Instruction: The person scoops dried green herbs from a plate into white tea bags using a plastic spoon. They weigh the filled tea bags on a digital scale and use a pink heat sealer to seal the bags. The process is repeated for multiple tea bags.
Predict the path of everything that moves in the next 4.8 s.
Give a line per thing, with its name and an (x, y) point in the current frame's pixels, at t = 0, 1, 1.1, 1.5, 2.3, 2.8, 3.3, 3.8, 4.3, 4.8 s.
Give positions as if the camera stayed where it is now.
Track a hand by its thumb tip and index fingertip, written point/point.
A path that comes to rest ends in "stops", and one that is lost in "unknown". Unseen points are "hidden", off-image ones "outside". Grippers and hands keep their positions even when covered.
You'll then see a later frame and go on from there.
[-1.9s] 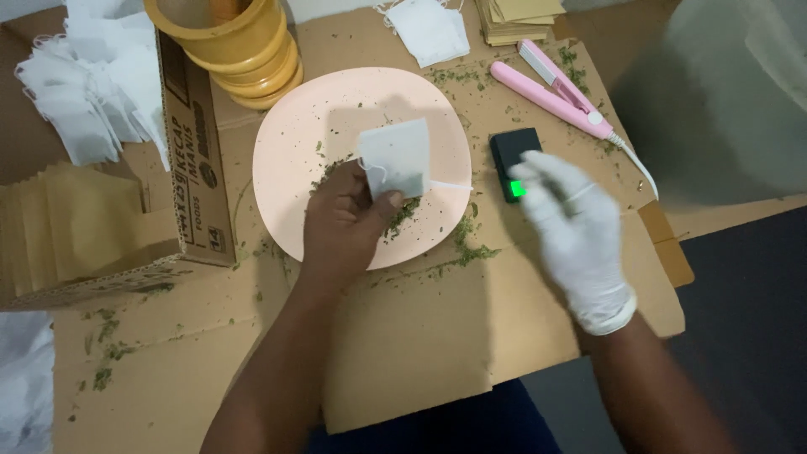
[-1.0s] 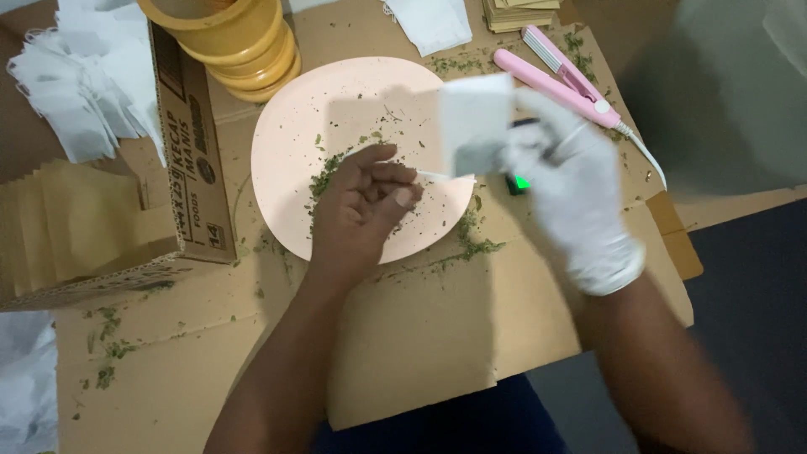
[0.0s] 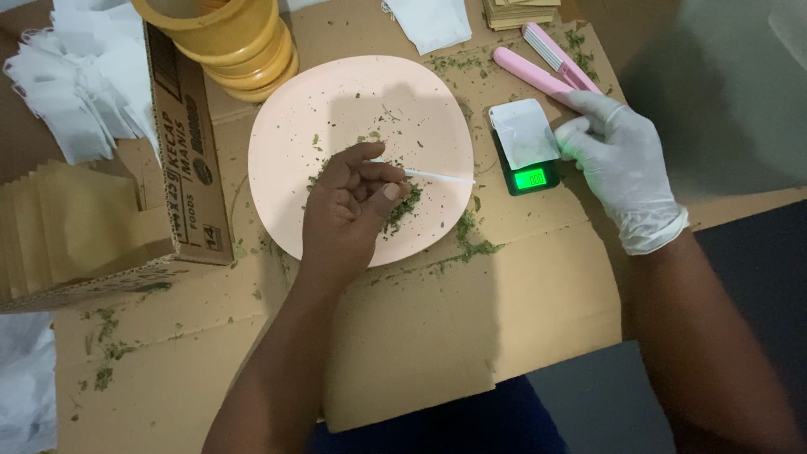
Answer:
white tea bag: (523, 132) (523, 132) (523, 132) (523, 132) (523, 132) (523, 133) (515, 111) (339, 141) (286, 139) (305, 146)
white plastic spoon: (419, 174) (419, 174) (419, 174) (419, 174) (419, 174) (419, 174) (419, 174) (419, 174) (391, 167) (395, 123)
left hand: (393, 189)/(385, 151) (360, 171)/(356, 149) (361, 173)/(356, 149) (362, 172)/(357, 149) (358, 174)/(354, 148) (355, 175)/(353, 148) (351, 170)/(344, 144) (343, 165)/(321, 122) (279, 143)/(279, 147) (279, 152)/(286, 165)
right hand: (561, 130)/(553, 96) (591, 120)/(587, 91) (591, 121)/(587, 91) (590, 121)/(586, 92) (570, 123)/(567, 96) (535, 108)/(545, 82) (547, 87)/(541, 55) (362, 125)/(367, 71) (402, 176)/(408, 164) (423, 139)/(419, 129)

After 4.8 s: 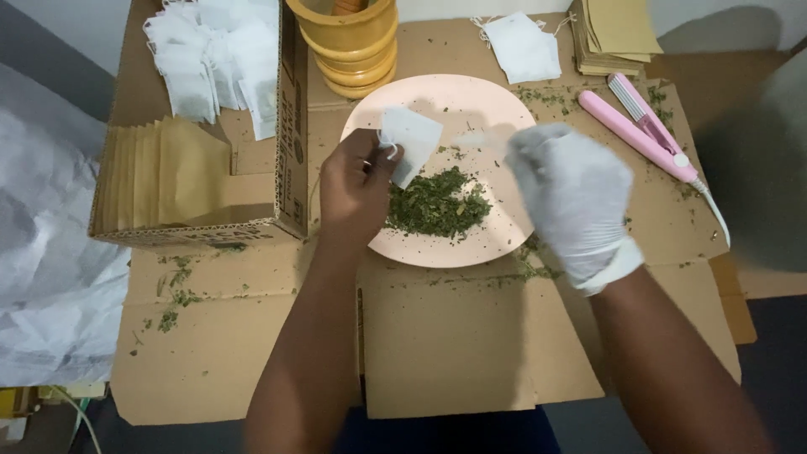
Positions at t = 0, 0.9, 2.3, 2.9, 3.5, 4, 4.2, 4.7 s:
white tea bag: (409, 144) (440, 168) (449, 166) (444, 164) (444, 148) stops
left hand: (385, 145)/(386, 158) (417, 166)/(402, 185) (420, 169)/(410, 187) (429, 186)/(424, 127) (422, 165)/(410, 140) (414, 159)/(410, 131) stops
right hand: (512, 158)/(513, 148) (496, 153)/(494, 147) (517, 147)/(513, 139) (504, 145)/(538, 171) (496, 144)/(497, 136) (490, 153)/(482, 134) stops

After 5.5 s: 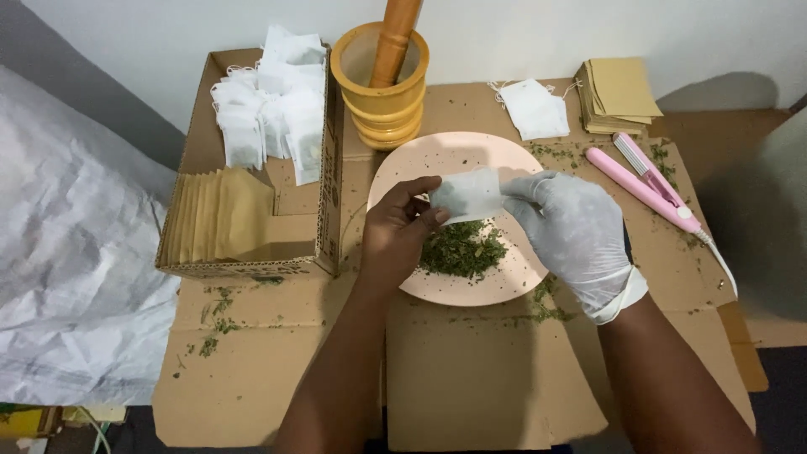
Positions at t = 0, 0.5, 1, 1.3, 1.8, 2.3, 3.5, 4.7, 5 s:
white tea bag: (465, 195) (467, 195) (463, 196) (458, 193) (449, 197) (447, 197) (422, 179) (441, 191) (447, 194)
white plastic spoon: (503, 195) (511, 196) (509, 196) (504, 192) (496, 195) (496, 194) (514, 205) (566, 227) (566, 227)
left hand: (439, 213)/(434, 186) (443, 217)/(437, 188) (437, 208)/(434, 182) (431, 209)/(427, 186) (436, 210)/(431, 185) (439, 212)/(428, 182) (408, 192)/(399, 165) (434, 186)/(445, 194) (461, 200)/(463, 198)
right hand: (512, 205)/(503, 185) (520, 204)/(514, 190) (511, 207)/(511, 192) (519, 206)/(512, 191) (509, 206)/(502, 190) (511, 206)/(503, 191) (526, 209)/(525, 205) (448, 182)/(454, 167) (446, 186)/(451, 170)

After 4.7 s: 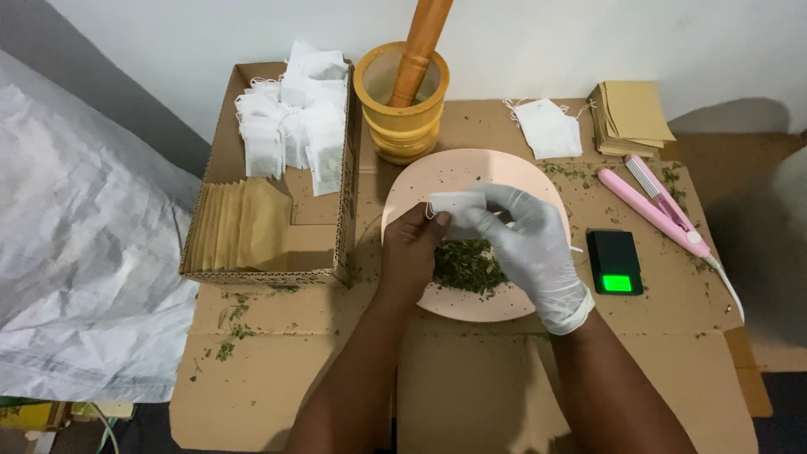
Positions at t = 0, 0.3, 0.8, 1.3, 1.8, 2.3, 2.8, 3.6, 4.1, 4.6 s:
white tea bag: (455, 212) (462, 215) (453, 216) (450, 214) (463, 219) (468, 218) (475, 218) stops
left hand: (448, 207)/(458, 214) (475, 222)/(476, 219) (487, 234)/(482, 201) (493, 235)/(480, 198) (487, 229)/(481, 225) (478, 237)/(478, 211) (477, 235)/(470, 207) (466, 216)/(472, 218) stops
right hand: (463, 204)/(469, 190) (461, 208)/(466, 193) (471, 210)/(480, 187) (466, 219)/(477, 198) (487, 223)/(494, 204) (490, 229)/(496, 213) (494, 231)/(511, 205) stops

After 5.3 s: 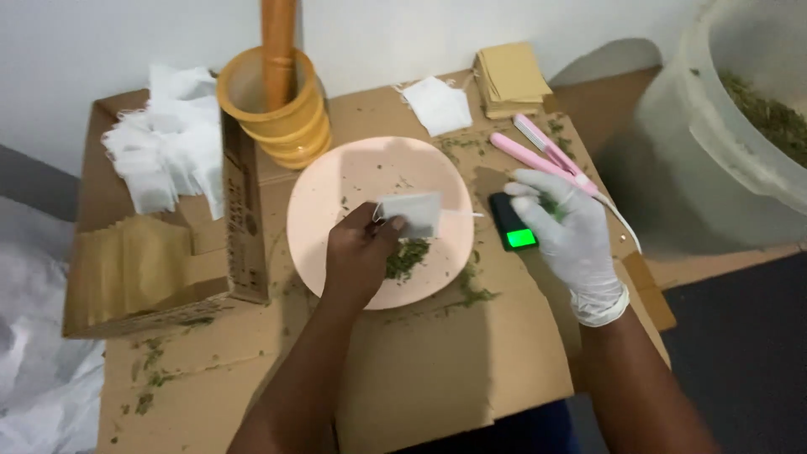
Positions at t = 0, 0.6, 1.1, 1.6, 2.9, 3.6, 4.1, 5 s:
white tea bag: (411, 214) (475, 196) (457, 200) (455, 198) (453, 198) (454, 199) (454, 198) (466, 205)
left hand: (394, 227)/(394, 224) (462, 201)/(462, 195) (445, 205)/(446, 198) (441, 204)/(442, 197) (440, 205)/(441, 197) (437, 204)/(440, 197) (440, 203)/(442, 197) (451, 208)/(453, 203)
right hand: (515, 201)/(519, 171) (542, 200)/(536, 176) (542, 216)/(530, 190) (543, 216)/(531, 191) (543, 229)/(551, 177) (543, 235)/(550, 179) (549, 222)/(559, 175) (504, 221)/(512, 179)

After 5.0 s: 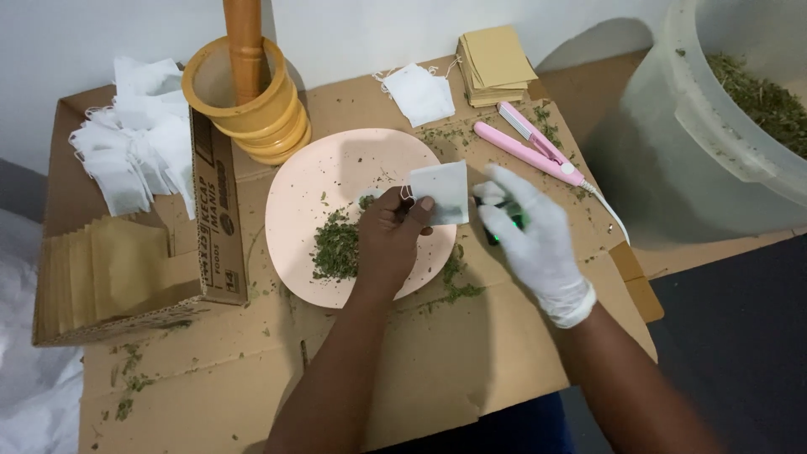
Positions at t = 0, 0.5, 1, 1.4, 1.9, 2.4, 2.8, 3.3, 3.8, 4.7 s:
white tea bag: (440, 194) (466, 181) (504, 185) stops
right hand: (479, 209)/(485, 166) (479, 183)/(483, 129) (520, 187)/(529, 141) (516, 191)/(523, 149) (539, 178)/(535, 154) (542, 179)/(537, 155) (542, 177)/(537, 154) (541, 178)/(536, 155) (542, 178)/(534, 156) (521, 185)/(528, 158)

